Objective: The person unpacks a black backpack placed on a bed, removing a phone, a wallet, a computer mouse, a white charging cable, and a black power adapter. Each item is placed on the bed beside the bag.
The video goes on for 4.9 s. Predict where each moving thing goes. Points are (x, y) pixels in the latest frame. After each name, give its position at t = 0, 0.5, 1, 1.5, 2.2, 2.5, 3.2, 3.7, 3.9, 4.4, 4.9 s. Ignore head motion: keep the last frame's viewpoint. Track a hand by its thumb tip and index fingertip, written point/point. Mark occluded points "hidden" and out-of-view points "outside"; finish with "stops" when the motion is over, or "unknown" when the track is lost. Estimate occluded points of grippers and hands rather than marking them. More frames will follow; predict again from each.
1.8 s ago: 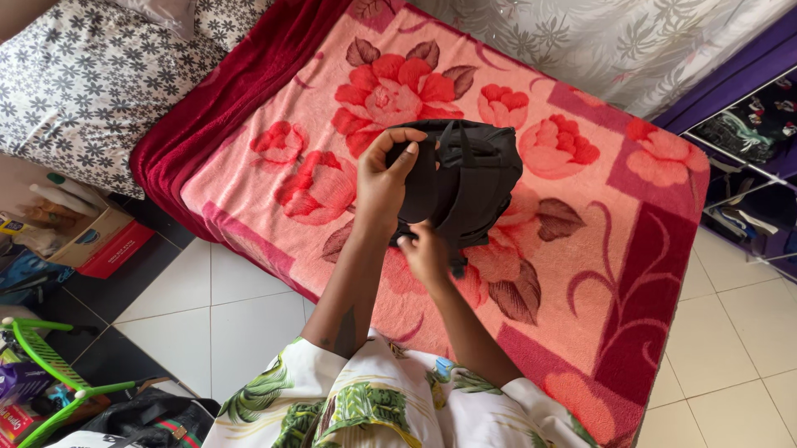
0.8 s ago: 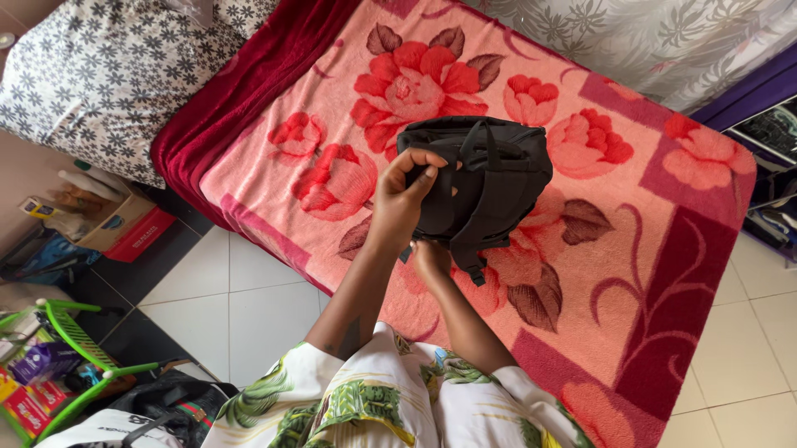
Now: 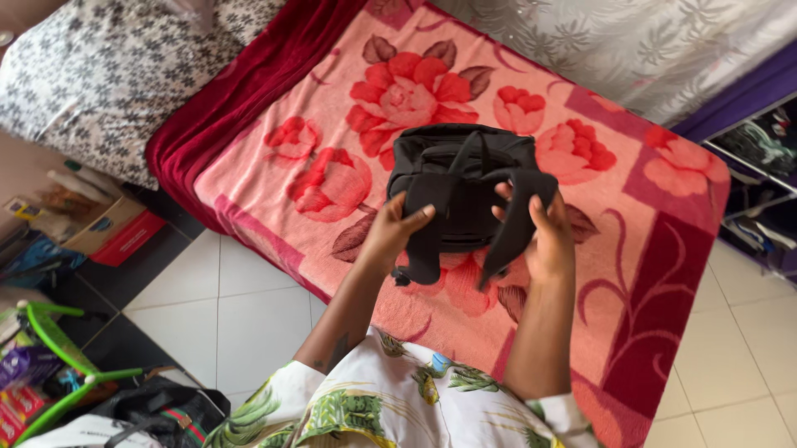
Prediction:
black backpack: (462, 187) (463, 189) (456, 197) (450, 204) (434, 193) (424, 185) (424, 173) (423, 176) (442, 178) (447, 180) (452, 183)
left hand: (433, 208)/(434, 199) (424, 211)/(432, 197) (403, 206)/(400, 192) (389, 207)/(393, 197) (378, 177)/(387, 150) (370, 189)/(370, 192) (393, 180)/(381, 187) (398, 220)/(394, 240) (411, 228)/(412, 231) (400, 207)/(394, 178) (389, 186)/(385, 184)
right hand: (535, 200)/(531, 183) (544, 207)/(537, 219) (506, 214)/(522, 172) (495, 227)/(503, 221) (498, 222)/(498, 222) (488, 173)/(505, 168) (418, 200)/(452, 206) (471, 162)/(487, 163) (505, 174)/(525, 174) (410, 216)/(417, 210) (414, 204)/(424, 202)

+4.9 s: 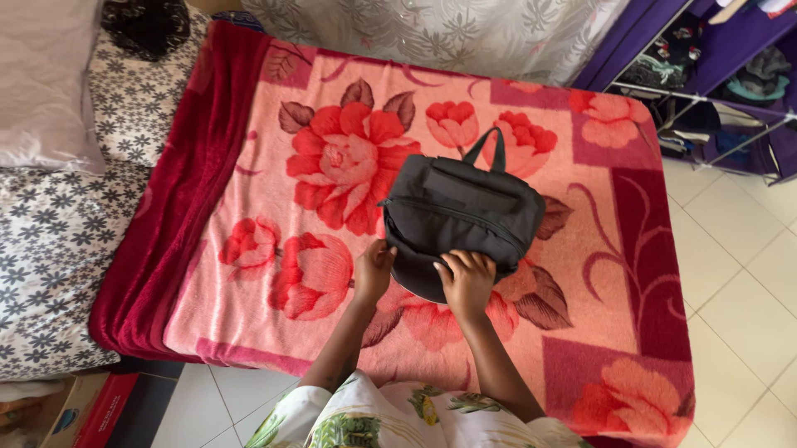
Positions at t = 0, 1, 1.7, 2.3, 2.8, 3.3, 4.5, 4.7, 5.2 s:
left hand: (395, 249)/(387, 247) (386, 227)/(383, 230) (390, 233)/(391, 232) (386, 231)/(385, 242) (402, 234)/(389, 248) (401, 229)/(388, 246) (442, 282)/(439, 257) (440, 292)/(432, 283) (433, 294)/(429, 291)
right hand: (436, 262)/(444, 256) (402, 243)/(411, 238) (395, 218)/(399, 220) (493, 252)/(494, 251) (407, 245)/(416, 246) (407, 243)/(411, 241) (449, 264)/(447, 261) (450, 262)/(443, 259) (450, 250)/(447, 247)

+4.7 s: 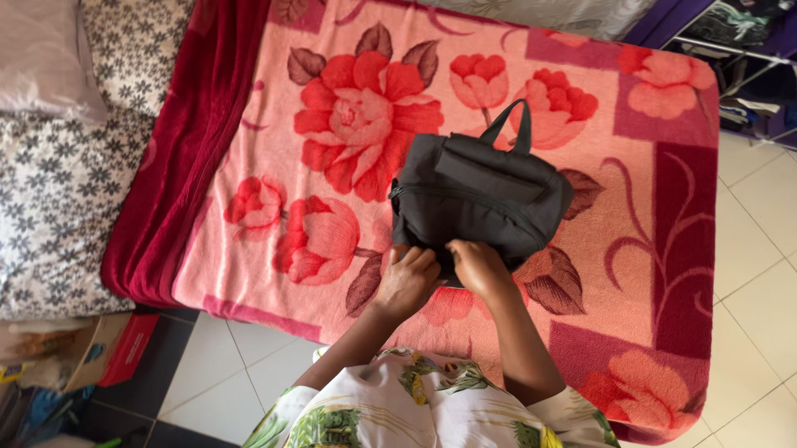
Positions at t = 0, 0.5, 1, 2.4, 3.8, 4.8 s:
black backpack: (477, 203) (485, 207) (482, 211) (483, 211) (475, 211) (468, 227)
left hand: (442, 285)/(434, 275) (434, 289)/(430, 285) (431, 290)/(429, 286) (433, 289)/(428, 286) (430, 301)/(422, 292) (377, 276)/(380, 262)
right hand: (457, 252)/(450, 247) (458, 239)/(456, 235) (449, 259)/(449, 263) (438, 267)/(440, 267) (443, 266)/(424, 252) (390, 267)/(387, 243)

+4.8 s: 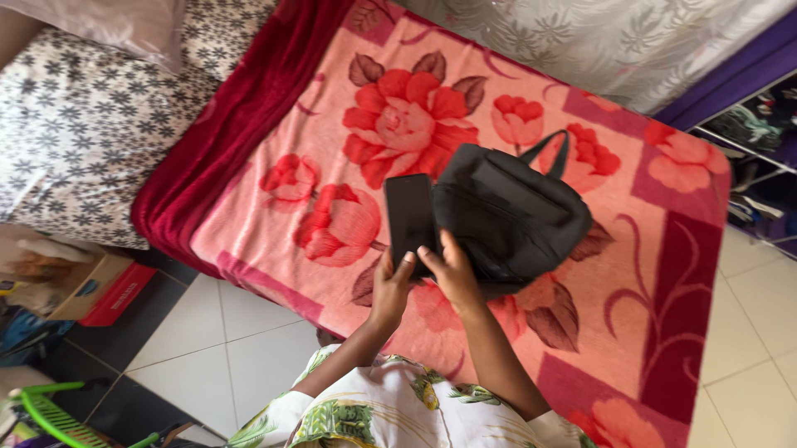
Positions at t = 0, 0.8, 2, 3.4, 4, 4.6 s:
black backpack: (508, 218) (508, 218) (508, 218) (508, 218) (508, 218) (493, 229)
black smartphone: (411, 221) (291, 238) (207, 258) (172, 195) stops
left hand: (410, 255)/(412, 245) (272, 243)/(262, 239) (175, 268)/(169, 261) (329, 284)/(331, 289) (401, 290)/(413, 277) (438, 290)/(441, 280)
right hand: (422, 249)/(421, 229) (285, 242)/(289, 234) (198, 269)/(195, 266) (347, 286)/(340, 286) (436, 299)/(431, 296) (469, 248)/(465, 243)

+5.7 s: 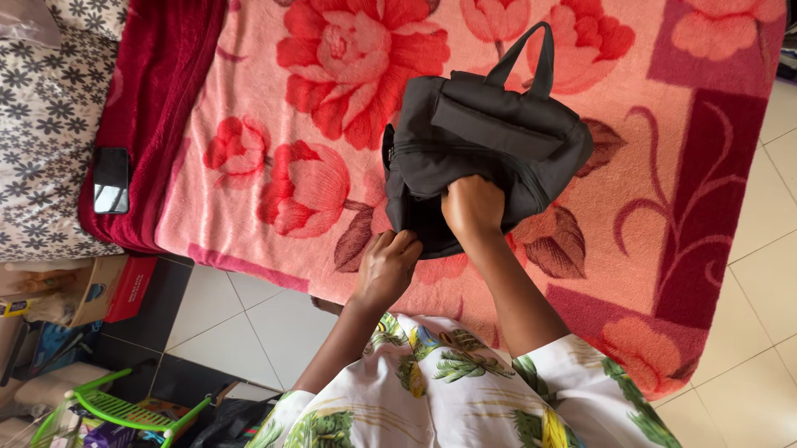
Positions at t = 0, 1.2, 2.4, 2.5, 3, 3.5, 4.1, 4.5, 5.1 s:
tan zip wallet: hidden hidden hidden hidden (435, 211) (468, 203) (351, 158) (253, 196) (224, 174)
left hand: (416, 256)/(417, 251) (409, 270)/(413, 268) (413, 261)/(419, 255) (409, 253)/(417, 246) (419, 256)/(399, 211) (409, 241)/(392, 197) (314, 232)/(317, 216) (214, 248)/(210, 239) (166, 237)/(173, 236)
right hand: (448, 188)/(456, 194) (423, 185)/(417, 176) (424, 202)/(405, 188) (436, 215)/(413, 201) (462, 230)/(441, 207) (498, 213)/(507, 193) (347, 215)/(376, 152) (252, 226)/(259, 210) (212, 191)/(222, 173)

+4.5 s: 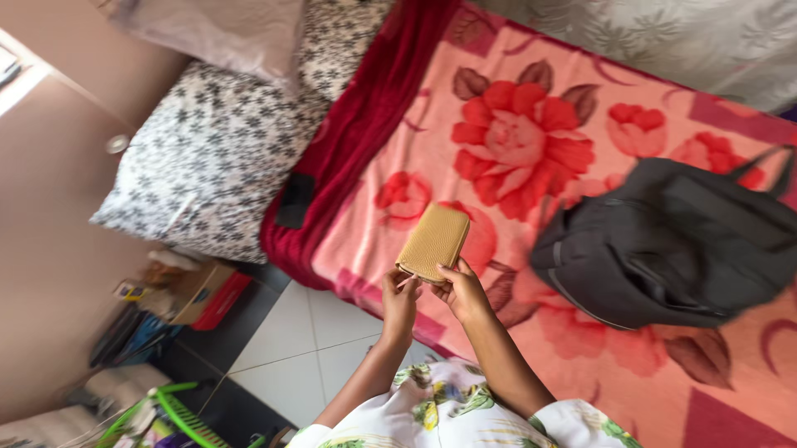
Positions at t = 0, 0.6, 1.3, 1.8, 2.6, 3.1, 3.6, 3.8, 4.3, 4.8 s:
black backpack: (666, 246) (666, 246) (666, 246) (666, 246) (666, 246) (648, 244) (609, 248) (606, 238) (638, 248) (644, 248)
tan zip wallet: (433, 243) (381, 225) (374, 194) stops
left hand: (413, 276)/(405, 269) (343, 264)/(348, 264) (362, 238)/(365, 244) (462, 339)/(462, 347) (612, 344)/(612, 342) (678, 292)/(684, 292) (633, 302)/(627, 304) (628, 303)/(623, 306) (651, 286)/(650, 283) (670, 258)/(674, 257)
right hand: (441, 265)/(441, 255) (378, 236)/(386, 223) (386, 234)/(385, 233) (479, 374)/(474, 366) (626, 387)/(621, 376) (663, 326)/(671, 309) (660, 328)/(672, 321) (677, 323)/(682, 316) (684, 330)/(683, 320) (682, 342)/(670, 329)

